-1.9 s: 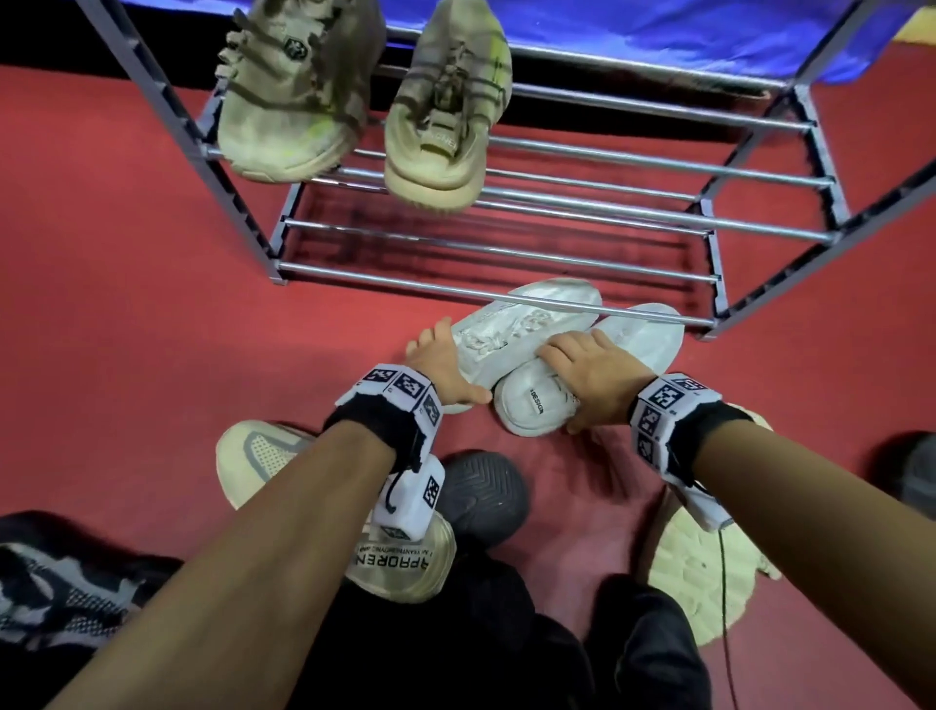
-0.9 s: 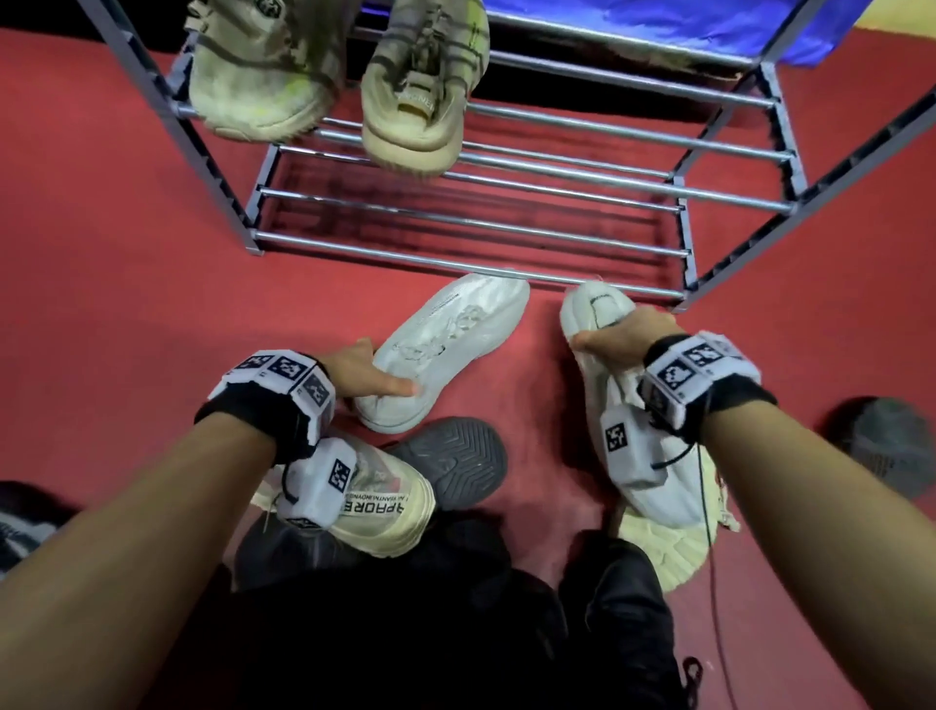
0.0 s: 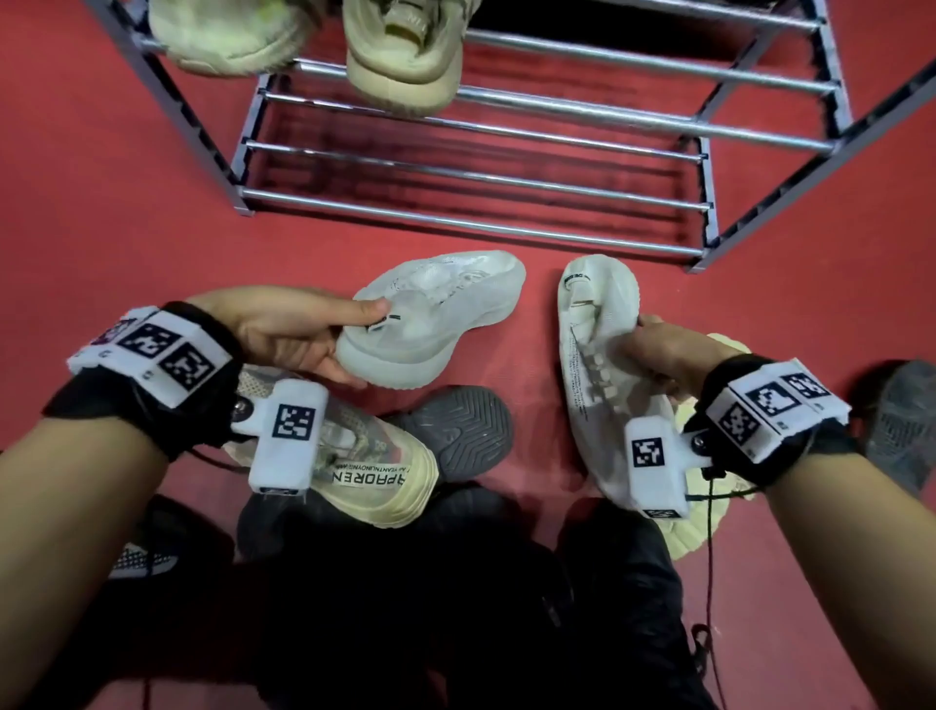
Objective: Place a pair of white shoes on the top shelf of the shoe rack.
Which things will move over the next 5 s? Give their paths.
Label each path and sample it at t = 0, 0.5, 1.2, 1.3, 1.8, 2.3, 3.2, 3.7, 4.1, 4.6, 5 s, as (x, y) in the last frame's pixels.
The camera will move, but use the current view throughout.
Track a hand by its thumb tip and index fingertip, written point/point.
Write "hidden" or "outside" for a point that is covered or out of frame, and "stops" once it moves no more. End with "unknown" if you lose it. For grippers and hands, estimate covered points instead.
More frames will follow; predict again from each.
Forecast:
white sneaker: (430, 312) (372, 319) hidden hidden hidden hidden hidden hidden hidden hidden hidden
white sneaker: (605, 373) (581, 351) hidden hidden hidden hidden hidden hidden hidden hidden hidden
left hand: (389, 325)/(405, 350) (381, 354)/(352, 290) unknown
right hand: (618, 359)/(619, 350) (593, 302)/(590, 319) unknown

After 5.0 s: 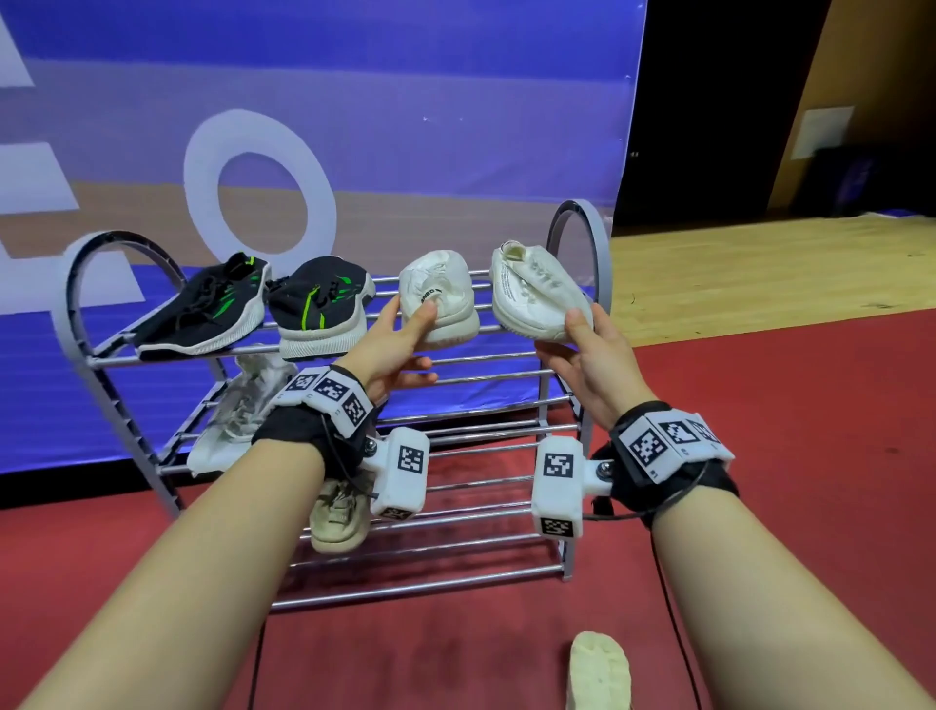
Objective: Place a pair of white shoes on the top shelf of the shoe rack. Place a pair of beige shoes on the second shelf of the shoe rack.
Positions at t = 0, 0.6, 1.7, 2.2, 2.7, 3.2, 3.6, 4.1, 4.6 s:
beige sneaker with lettering: (598, 673) (598, 673) (598, 673) outside (560, 687) (476, 702) (478, 699) (477, 702) (459, 690)
left hand: (436, 300)/(427, 299) (436, 348)/(414, 340) (437, 688)/(434, 695) outside outside outside outside outside outside
right hand: (568, 310)/(559, 297) (562, 367)/(573, 348) (580, 660)/(597, 671) outside/(623, 707) (526, 687)/(570, 638) outside outside (477, 709)/(516, 704) outside/(485, 696)

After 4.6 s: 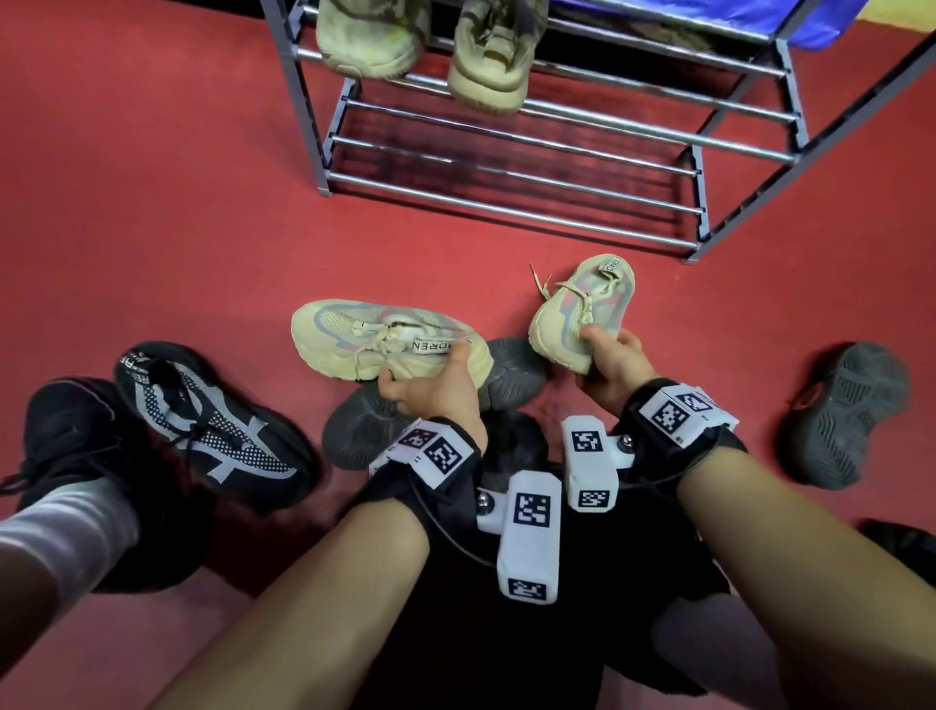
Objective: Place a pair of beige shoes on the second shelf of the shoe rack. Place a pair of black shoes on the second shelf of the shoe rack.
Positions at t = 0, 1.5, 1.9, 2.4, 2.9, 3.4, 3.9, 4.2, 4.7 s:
beige sneaker with lettering: (389, 343) (354, 197) (384, 149) (398, 149) stops
beige sneaker with lettering: (582, 312) (481, 206) (493, 173) (480, 176) (481, 170) (479, 161) stops
black sneaker with red stripe: (436, 403) (436, 403) (436, 403) (436, 403) (436, 403) (436, 403) (436, 403) (443, 397) (395, 364)
left hand: (465, 339)/(389, 366) (348, 268)/(347, 267) (378, 194)/(374, 199) (390, 200)/(380, 209) (387, 187)/(372, 199) (398, 214)/(394, 219) (286, 309)/(290, 304) (230, 353)/(191, 335) (268, 405)/(216, 349)
right hand: (578, 328)/(596, 326) (493, 267)/(497, 227) (504, 228)/(512, 189) (486, 229)/(492, 196) (491, 219)/(492, 196) (496, 271)/(496, 274) (387, 360)/(382, 353) (362, 453)/(338, 387) (327, 418)/(319, 319)

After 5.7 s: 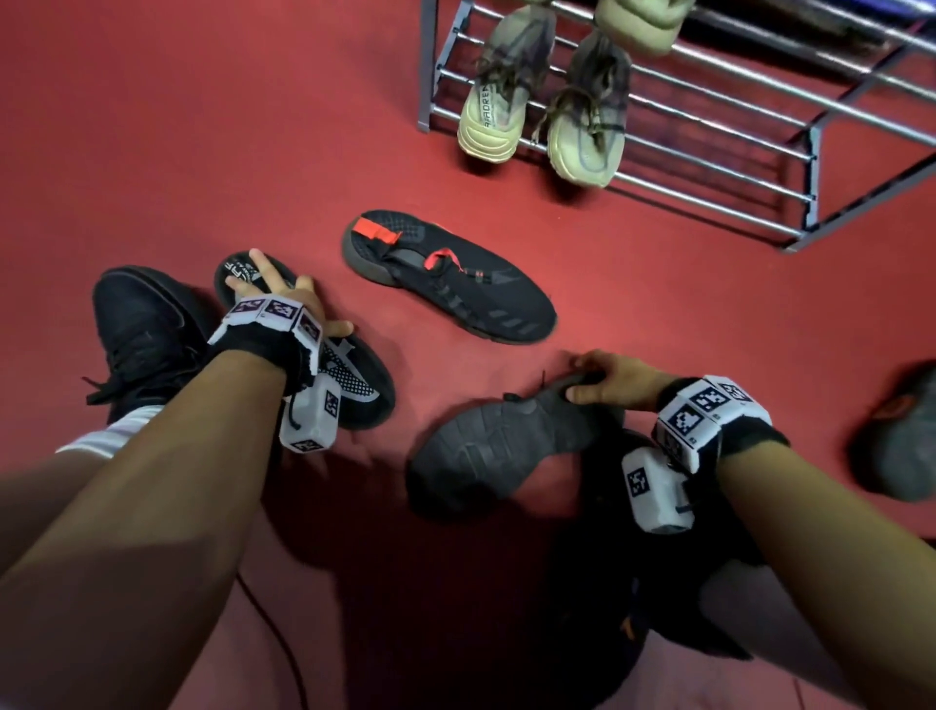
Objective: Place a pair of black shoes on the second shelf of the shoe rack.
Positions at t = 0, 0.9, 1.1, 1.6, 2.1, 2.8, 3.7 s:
black sneaker with white pattern: (310, 343) (310, 343) (310, 343) (315, 338) (307, 335) (328, 305) (395, 261)
black sneaker with white pattern: (509, 445) (628, 271) (605, 299) (604, 301) (616, 303) (622, 304) (645, 288)
left hand: (354, 328)/(303, 297) (343, 315)/(273, 282) (351, 310)/(266, 271) (315, 285)/(235, 274) (376, 335)/(257, 364) (388, 335)/(274, 321) (381, 231)/(359, 272)
right hand: (567, 394)/(571, 371) (617, 310)/(653, 251) (565, 379)/(603, 328) (612, 327)/(639, 312) (572, 302)/(650, 313) (593, 315)/(652, 316) (680, 278)/(684, 294)

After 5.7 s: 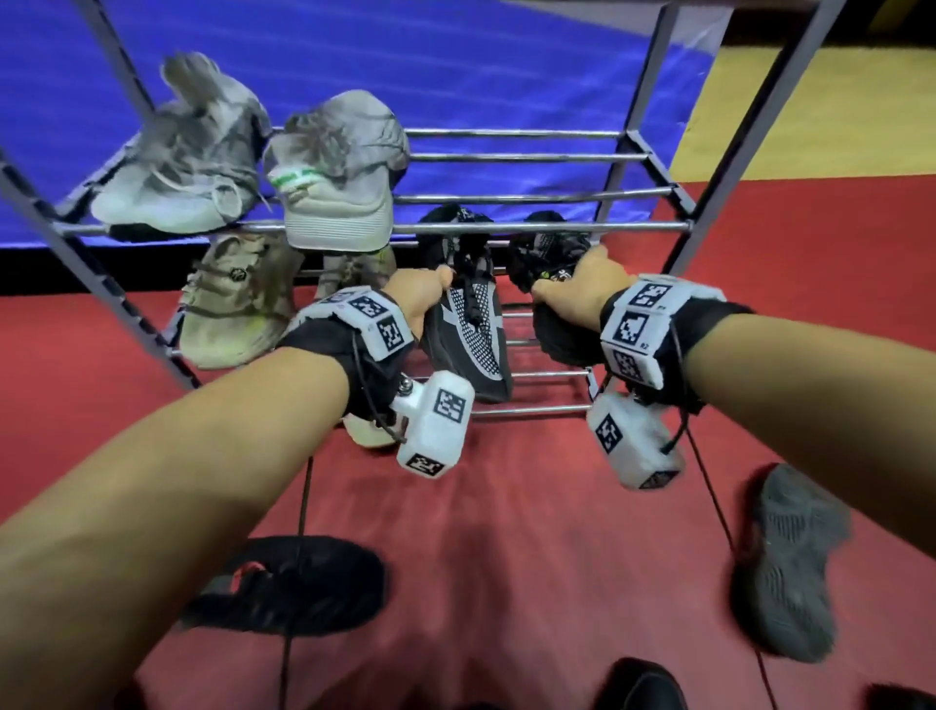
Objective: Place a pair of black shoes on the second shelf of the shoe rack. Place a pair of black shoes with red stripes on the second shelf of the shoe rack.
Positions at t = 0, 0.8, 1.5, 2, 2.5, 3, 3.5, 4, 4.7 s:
black sneaker with white pattern: (465, 305) (475, 299) (475, 284) (474, 281) (476, 309) stops
black sneaker with white pattern: (559, 285) (564, 295) (566, 295) (565, 291) (577, 316) stops
black sneaker with red stripe: (790, 561) (790, 561) (790, 561) (790, 561) (790, 561) (790, 561) (802, 552) (794, 551) (612, 469)
black shoe with orange marks: hidden hidden hidden outside outside outside outside (918, 687) (899, 674)
left hand: (452, 274)/(462, 291) (500, 287)/(441, 264) (516, 341)/(447, 279) (511, 342)/(449, 288) (515, 370)/(487, 327) (668, 505)/(670, 490) (799, 597)/(730, 577) (770, 599)/(733, 578) (571, 549)/(589, 509)
right hand: (529, 276)/(586, 267) (539, 306)/(588, 293) (542, 328)/(581, 294) (537, 326)/(587, 291) (625, 389)/(637, 341) (892, 608)/(900, 610) (859, 687)/(927, 690) (888, 551)/(915, 550) (819, 578)/(874, 566)

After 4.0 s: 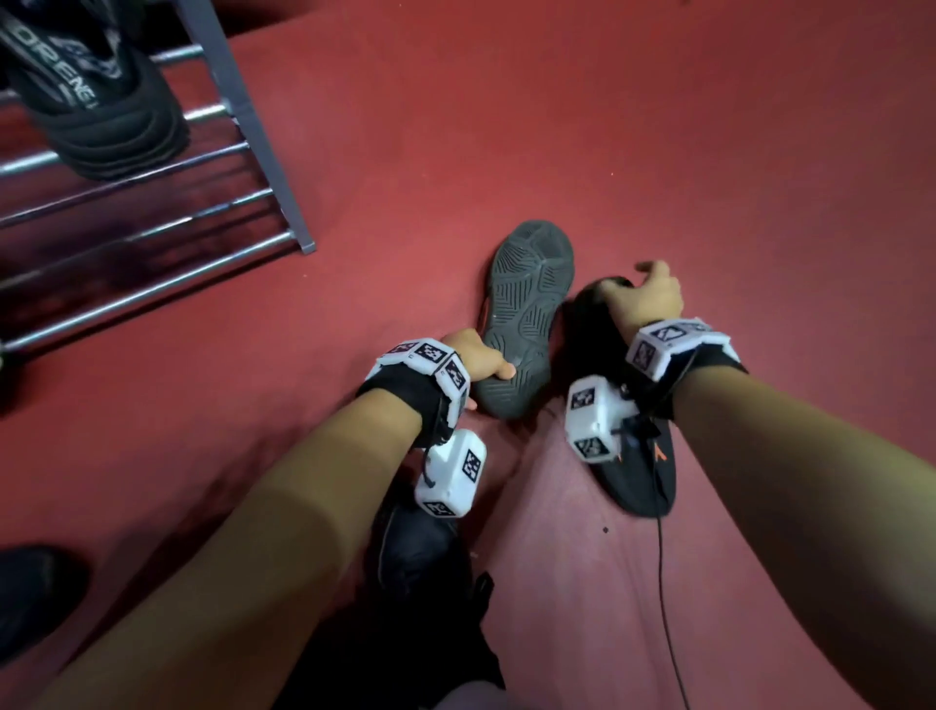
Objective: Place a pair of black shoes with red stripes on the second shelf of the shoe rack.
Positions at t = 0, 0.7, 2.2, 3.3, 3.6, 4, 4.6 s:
black sneaker with red stripe: (524, 318) (298, 313) (248, 353) (283, 329) (255, 378) (270, 383) (226, 395)
black shoe with orange marks: (622, 398) (608, 394) outside outside outside hidden hidden
left hand: (513, 373)/(487, 366) (295, 422)/(311, 366) outside outside (41, 580)/outside outside outside
right hand: (604, 281)/(630, 269) (555, 332)/(600, 299) (192, 645)/(220, 627) (212, 348)/(344, 300) (232, 420)/(316, 334) (265, 395)/(354, 394) (271, 380)/(301, 392)

